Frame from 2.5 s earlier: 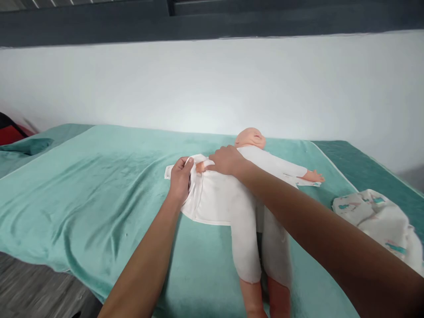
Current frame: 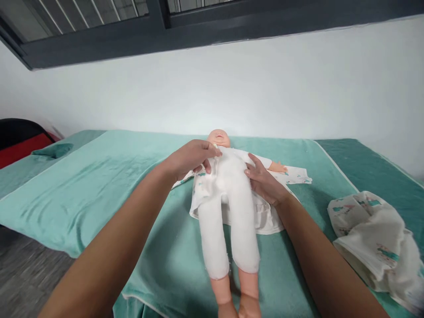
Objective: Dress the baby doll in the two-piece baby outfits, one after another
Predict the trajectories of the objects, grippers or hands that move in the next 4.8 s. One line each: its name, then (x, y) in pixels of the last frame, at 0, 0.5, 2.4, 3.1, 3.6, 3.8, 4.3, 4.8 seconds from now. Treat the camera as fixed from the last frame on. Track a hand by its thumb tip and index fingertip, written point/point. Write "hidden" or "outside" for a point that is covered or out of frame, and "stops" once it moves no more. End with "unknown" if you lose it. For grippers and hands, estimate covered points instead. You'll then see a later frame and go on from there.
baby doll with white cloth body: (229, 194) (227, 193) (221, 190) stops
white printed baby shirt: (207, 187) (208, 179) (205, 176) (205, 176) (205, 176) (205, 176) (205, 176) (261, 193)
left hand: (222, 151)/(216, 158) (172, 179)/(172, 166) (190, 206)/(191, 210) (194, 206)/(193, 207) (190, 208)/(195, 207) (190, 207)/(190, 199) (215, 164)/(214, 152) (251, 161)/(249, 155)

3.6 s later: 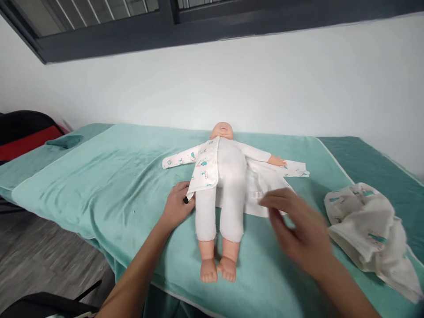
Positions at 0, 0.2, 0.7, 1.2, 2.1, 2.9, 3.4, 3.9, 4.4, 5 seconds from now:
baby doll with white cloth body: (223, 179) (223, 179) (223, 179) (225, 182) (226, 187) (221, 191) (219, 188) stops
white printed baby shirt: (209, 168) (209, 168) (209, 168) (261, 184) (261, 184) (264, 176) (238, 161) (228, 160) (227, 162) (224, 165)
left hand: (194, 195)/(198, 195) (194, 193)/(194, 187) (219, 155)/(218, 144) (253, 153)/(251, 148) (255, 155)/(260, 156) (263, 161)/(263, 155) (229, 139)/(234, 139) (218, 141)/(218, 138) (224, 142)/(222, 136) (218, 179)/(220, 163)
right hand: (263, 206)/(254, 203) (276, 178)/(271, 175) (282, 158)/(284, 156) (296, 157)/(300, 151) (283, 161)/(289, 167) (292, 153)/(289, 156) (239, 188)/(240, 164) (246, 187)/(236, 183) (246, 189)/(227, 185) (256, 202)/(252, 201)

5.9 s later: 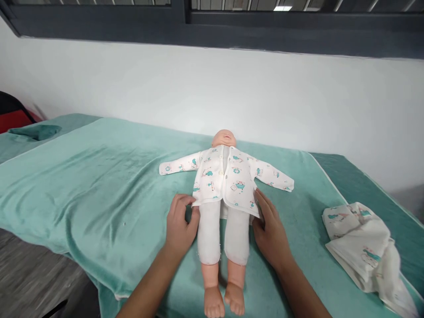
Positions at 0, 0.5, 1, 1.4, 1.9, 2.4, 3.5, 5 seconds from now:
white printed baby shirt: (225, 177) (227, 175) (226, 173) (224, 167) (227, 169) stops
left hand: (193, 205)/(197, 201) (208, 200)/(219, 196) (209, 196)/(213, 193) (208, 196)/(210, 190) (209, 197)/(210, 192) (211, 199)/(210, 194) (217, 204)/(213, 198) (218, 204)/(213, 199)
right hand: (260, 217)/(255, 189) (248, 204)/(241, 189) (238, 208)/(238, 194) (217, 195)/(215, 179) (231, 184)/(219, 186) (235, 185)/(227, 190) (235, 188)/(229, 198) (219, 206)/(223, 208)

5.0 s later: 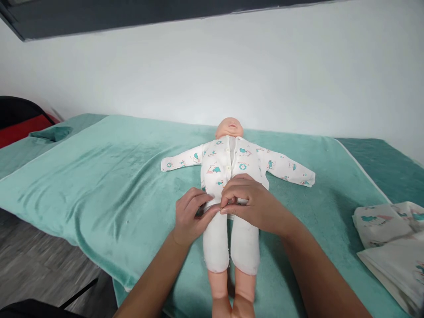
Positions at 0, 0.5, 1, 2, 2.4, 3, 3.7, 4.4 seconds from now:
baby doll with white cloth body: (229, 214) (229, 214) (229, 214) (229, 214) (229, 214) (231, 203) (236, 186) (238, 188)
white printed baby shirt: (231, 166) (232, 166) (232, 166) (231, 166) (234, 166) (235, 174) (238, 160) (230, 181)
left hand: (220, 204)/(214, 199) (219, 203)/(213, 199) (219, 203)/(213, 198) (221, 204)/(214, 199) (221, 204)/(214, 198) (204, 166)/(208, 167) (207, 150)/(215, 151) (193, 158)/(188, 160)
right hand: (221, 207)/(225, 211) (220, 206)/(226, 208) (221, 205)/(224, 209) (222, 207)/(226, 210) (221, 209)/(226, 215) (264, 162)/(269, 180) (268, 158)/(267, 161) (296, 179)/(306, 173)

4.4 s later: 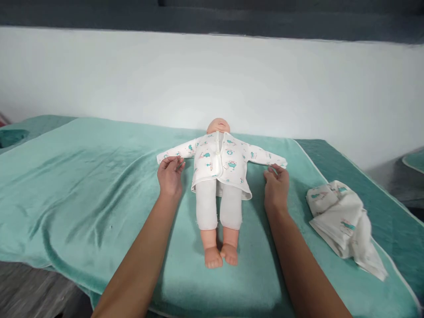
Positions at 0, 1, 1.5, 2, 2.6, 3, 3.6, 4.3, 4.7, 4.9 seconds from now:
white printed baby pants: (343, 221) (309, 200) (270, 202) (232, 189) hidden (211, 207) (209, 269) hidden (199, 290) (212, 268)
left hand: (179, 158)/(175, 159) (228, 205)/(223, 200) (219, 217)/(209, 208) (172, 189)/(176, 171) unknown
right hand: (266, 171)/(273, 165) (337, 179)/(334, 175) (290, 95)/(286, 129) (315, 137)/(326, 130) (234, 184)/(236, 159) unknown

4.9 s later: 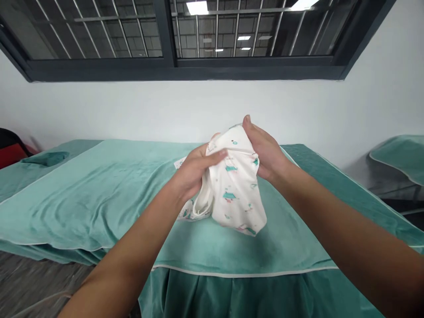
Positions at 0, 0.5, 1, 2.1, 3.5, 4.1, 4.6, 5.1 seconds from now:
white printed baby pants: (229, 181) (232, 188) (215, 181) (228, 232) (231, 206) (236, 206) (235, 207) (236, 195)
left hand: (231, 151)/(229, 150) (232, 155)/(237, 162) (218, 148)/(225, 150) (237, 207)/(239, 211) (241, 196)/(242, 191) (237, 202)/(247, 190) (238, 201)/(246, 188) (228, 175)/(232, 173)
right hand: (239, 119)/(228, 138) (236, 129)/(227, 142) (230, 160)/(221, 160) (241, 217)/(238, 217) (248, 175)/(247, 178) (250, 180)/(248, 184) (254, 183)/(246, 186) (252, 167)/(251, 172)

